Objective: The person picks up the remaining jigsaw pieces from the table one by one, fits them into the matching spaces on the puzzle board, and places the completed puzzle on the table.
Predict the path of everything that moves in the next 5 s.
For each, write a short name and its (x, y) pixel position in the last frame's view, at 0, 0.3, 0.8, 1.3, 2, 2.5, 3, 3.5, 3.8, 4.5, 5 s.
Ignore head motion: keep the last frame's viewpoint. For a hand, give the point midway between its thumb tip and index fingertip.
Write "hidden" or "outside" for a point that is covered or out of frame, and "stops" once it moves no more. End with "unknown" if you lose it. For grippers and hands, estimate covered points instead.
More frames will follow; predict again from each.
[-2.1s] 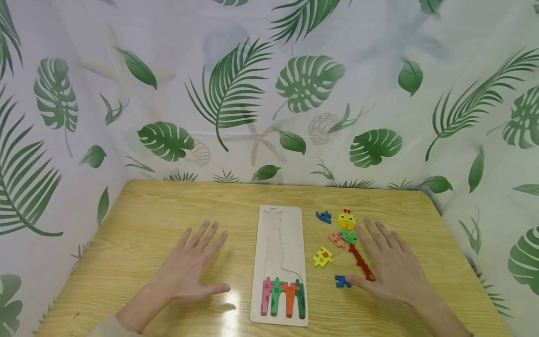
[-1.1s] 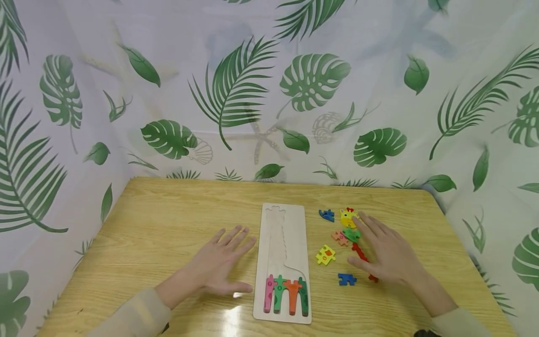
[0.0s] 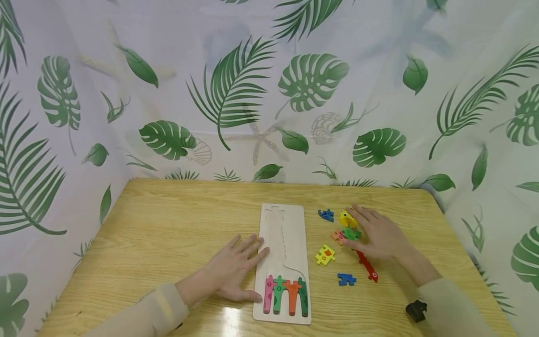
yellow giraffe head puzzle piece: (347, 218) (347, 218) (347, 218) (347, 218) (348, 218) (348, 217) (347, 216) (346, 214) (343, 213) (331, 212) (322, 212)
right hand: (347, 219) (348, 217) (348, 211) (346, 210) (344, 211) (345, 211) (345, 210) (345, 208) (342, 208) (330, 207) (322, 207)

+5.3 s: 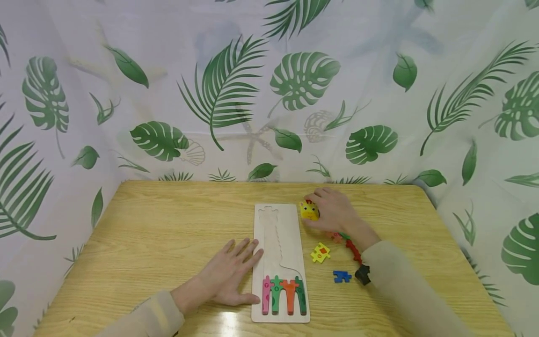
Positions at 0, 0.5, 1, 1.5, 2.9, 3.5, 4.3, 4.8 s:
yellow giraffe head puzzle piece: (309, 210) (301, 208) (290, 212) (280, 215) (271, 217) stops
right hand: (310, 206) (302, 205) (292, 208) (284, 211) (275, 212) stops

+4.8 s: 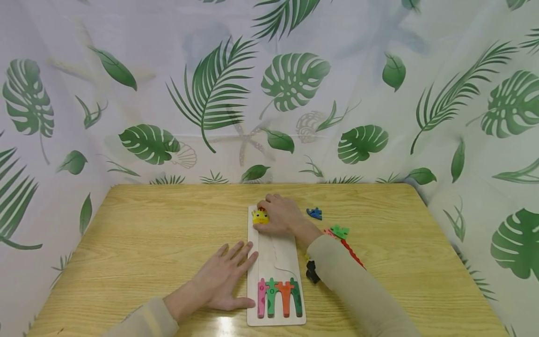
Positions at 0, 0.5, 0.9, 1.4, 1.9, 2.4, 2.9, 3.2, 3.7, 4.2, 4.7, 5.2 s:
right hand: (266, 212) (265, 213) (265, 214) (266, 210) (270, 206) (278, 208) (287, 214) (292, 219) (300, 226) (309, 233) (324, 240) (332, 246)

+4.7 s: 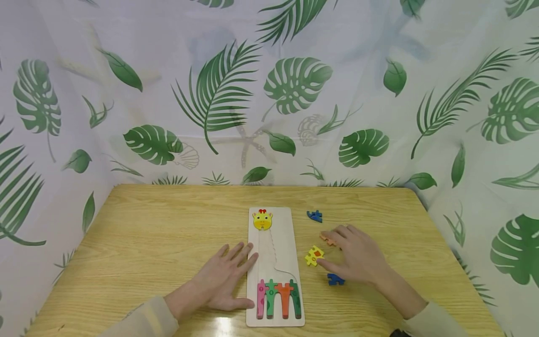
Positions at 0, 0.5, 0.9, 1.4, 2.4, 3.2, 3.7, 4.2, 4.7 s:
right hand: (324, 242) (332, 248) (329, 261) (335, 269) (338, 271) (334, 274) (337, 273) (334, 277) (335, 278)

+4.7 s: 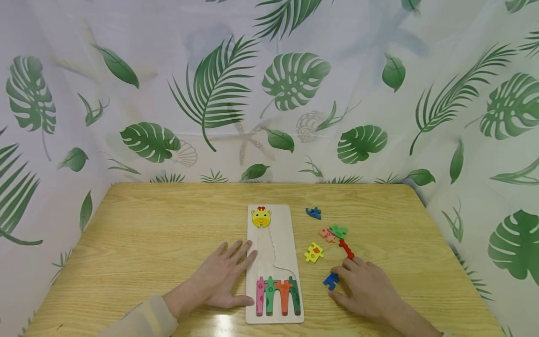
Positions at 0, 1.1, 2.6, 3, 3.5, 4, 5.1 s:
blue rectangular jigsaw piece: (331, 281) (329, 281) (312, 261) (307, 255) (300, 251) (292, 246) (276, 236)
right hand: (334, 275) (329, 273) (315, 253) (310, 249) (304, 245) (297, 240) (283, 232)

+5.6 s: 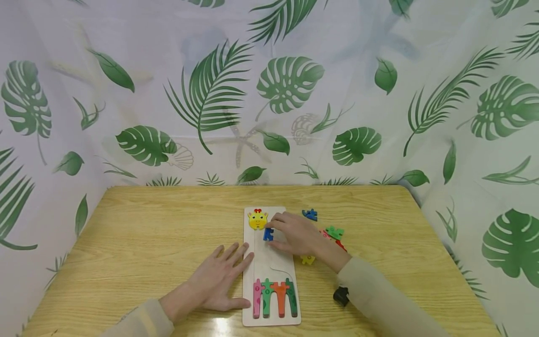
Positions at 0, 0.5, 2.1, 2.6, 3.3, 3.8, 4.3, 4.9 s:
right hand: (275, 230) (273, 229) (268, 228) stops

